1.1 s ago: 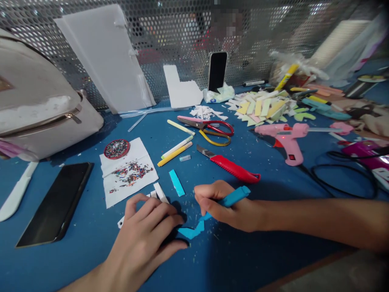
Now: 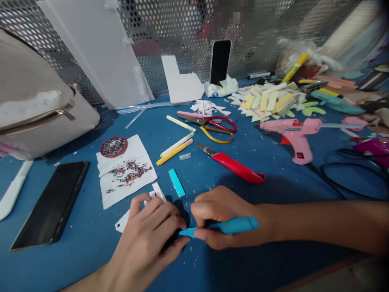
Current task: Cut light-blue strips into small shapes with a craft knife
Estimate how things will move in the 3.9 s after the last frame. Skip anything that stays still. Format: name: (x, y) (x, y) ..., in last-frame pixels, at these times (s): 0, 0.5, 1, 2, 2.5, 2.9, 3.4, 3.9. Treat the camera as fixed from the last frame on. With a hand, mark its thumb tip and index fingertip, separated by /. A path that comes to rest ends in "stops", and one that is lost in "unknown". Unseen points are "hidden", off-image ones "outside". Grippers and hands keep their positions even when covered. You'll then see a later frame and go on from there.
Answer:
blue pen-shaped craft tool: (221, 228) (233, 214) (221, 202) (217, 203) (217, 200) (220, 197) (222, 182) (222, 185)
bent light-blue foam piece: (189, 233) (190, 229) (190, 225) (191, 222) (189, 224) (192, 227) (173, 192) (174, 199)
left hand: (186, 231)/(185, 230) (185, 228)/(183, 227) (180, 221)/(183, 221) (179, 220)/(182, 220) (180, 220)/(184, 220) (179, 224)/(184, 224) (160, 182)/(164, 184) (169, 184)/(171, 183)
right hand: (193, 241)/(208, 230) (197, 229)/(204, 220) (201, 198)/(210, 209) (199, 201)/(218, 210) (198, 198)/(214, 212) (205, 184)/(211, 205) (212, 163)/(211, 184) (211, 164)/(209, 185)

